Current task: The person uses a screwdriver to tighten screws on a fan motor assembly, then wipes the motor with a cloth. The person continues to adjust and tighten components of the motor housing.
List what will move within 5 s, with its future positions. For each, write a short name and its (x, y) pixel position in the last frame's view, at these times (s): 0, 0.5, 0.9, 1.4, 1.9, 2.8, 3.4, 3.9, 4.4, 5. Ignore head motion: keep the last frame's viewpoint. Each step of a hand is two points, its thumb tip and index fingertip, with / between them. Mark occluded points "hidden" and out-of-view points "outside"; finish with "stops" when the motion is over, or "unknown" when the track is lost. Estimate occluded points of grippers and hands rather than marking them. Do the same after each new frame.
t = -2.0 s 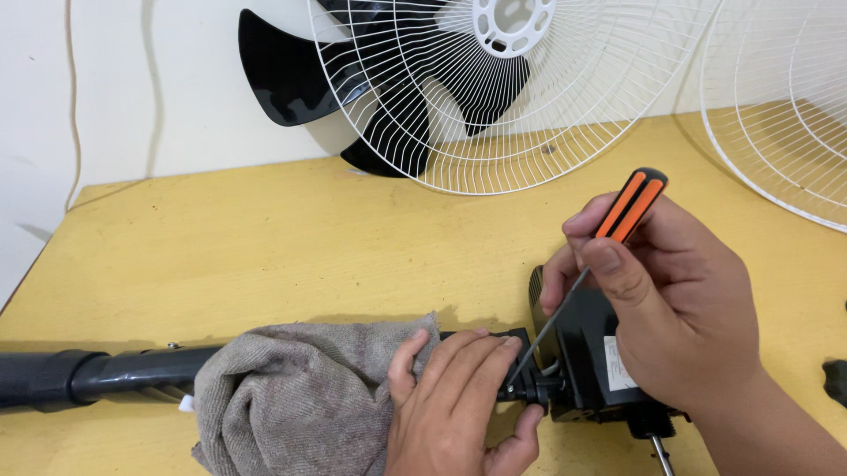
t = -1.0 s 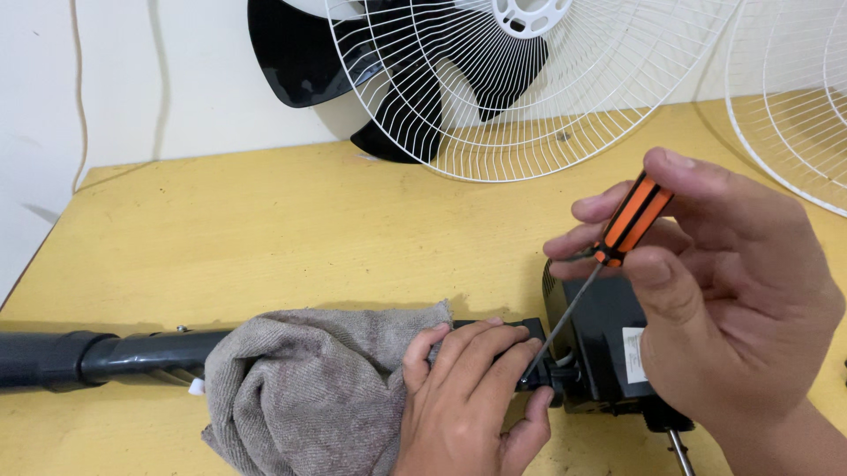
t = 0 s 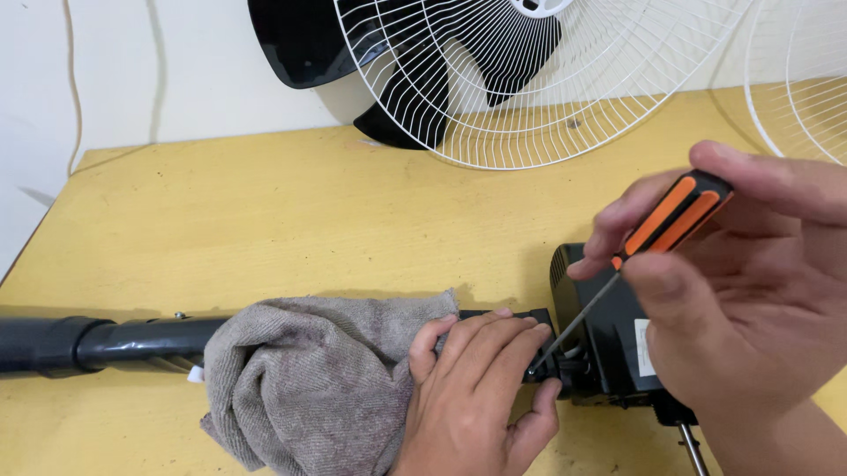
orange and black striped screwdriver: (629, 258) (633, 242) (632, 231) (633, 236) (632, 237) (587, 259) (586, 247) (609, 256) (589, 272) (588, 289)
black fan motor with pole: (611, 333) (613, 329) (617, 323) (618, 326) (621, 329) (640, 344) (650, 348) stops
left hand: (546, 397)/(540, 330) (546, 393)/(540, 330) (547, 392)/(541, 328) (545, 390)/(528, 309) (550, 388)/(537, 316) (547, 371)/(539, 353) (547, 368)/(538, 356) (549, 374)/(535, 354) (544, 371)/(532, 362) (552, 379)/(532, 350)
right hand: (642, 237)/(702, 161) (652, 212)/(654, 145) (645, 202)/(707, 130) (677, 202)/(692, 130) (659, 212)/(696, 119) (612, 252)/(618, 240) (594, 236)/(618, 214) (630, 241)/(654, 222) (615, 266)/(662, 252) (603, 308)/(660, 293)

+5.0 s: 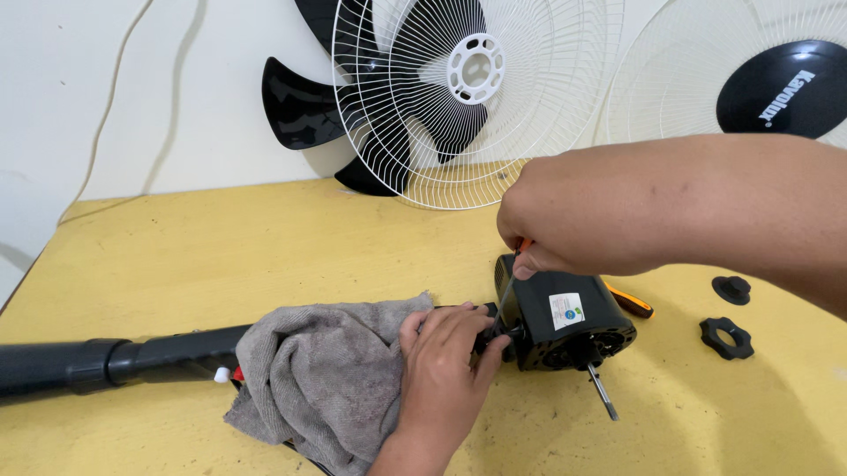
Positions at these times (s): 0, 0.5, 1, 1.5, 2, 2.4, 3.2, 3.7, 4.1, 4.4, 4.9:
orange and black striped screwdriver: (517, 262) (510, 262) (512, 267) (513, 290) (508, 289) (519, 282) (422, 278) stops
black fan motor with pole: (559, 315) (556, 312) (554, 313) (554, 318) (553, 319) (555, 315) (542, 323) (558, 313) (559, 312) (553, 315) (565, 314)
gray cloth: (324, 379) (324, 379) (324, 379) (324, 379) (324, 379) (324, 379) (324, 379) (302, 378) (299, 378) (293, 375) (297, 371)
left hand: (501, 344)/(486, 325) (508, 348)/(484, 320) (492, 334)/(486, 329) (490, 339)/(485, 329) (493, 339)/(484, 323) (513, 363)/(463, 280) (509, 369)/(463, 283) (441, 367)/(419, 289) (444, 362)/(419, 298) (439, 364)/(423, 301) (440, 349)/(427, 299)
right hand: (526, 270)/(554, 262) (508, 270)/(537, 258) (527, 264)/(535, 247) (525, 286)/(567, 262) (518, 284)/(557, 262) (534, 272)/(566, 245) (495, 255)/(493, 221) (623, 295)/(583, 263) (611, 309)/(585, 260) (596, 320)/(585, 265) (643, 335)/(606, 263)

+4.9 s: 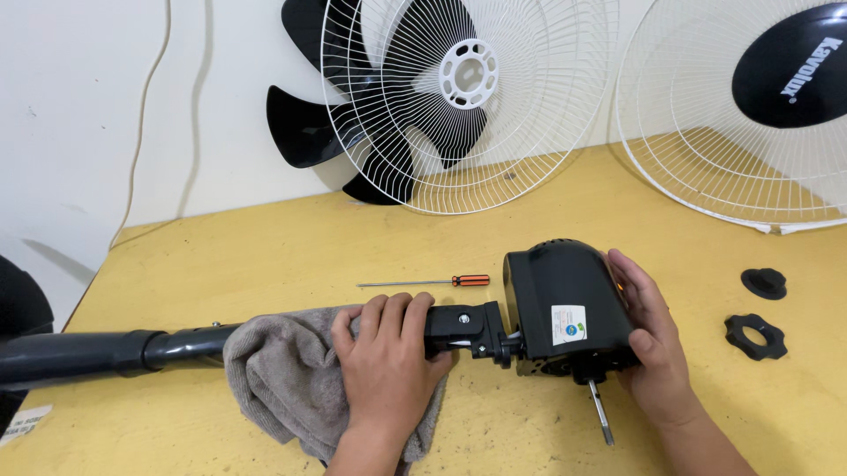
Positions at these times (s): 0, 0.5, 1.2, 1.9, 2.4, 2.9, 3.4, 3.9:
black fan motor with pole: (564, 312) (570, 318) (572, 333) (571, 326) (573, 331) (571, 328) (571, 323) (575, 321)
right hand: (640, 331)/(613, 257) (662, 323)/(610, 260) (658, 327)/(593, 271) (656, 309)/(593, 269) (609, 396)/(597, 270) (554, 384)/(586, 266) (559, 396)/(594, 274) (562, 399)/(593, 276)

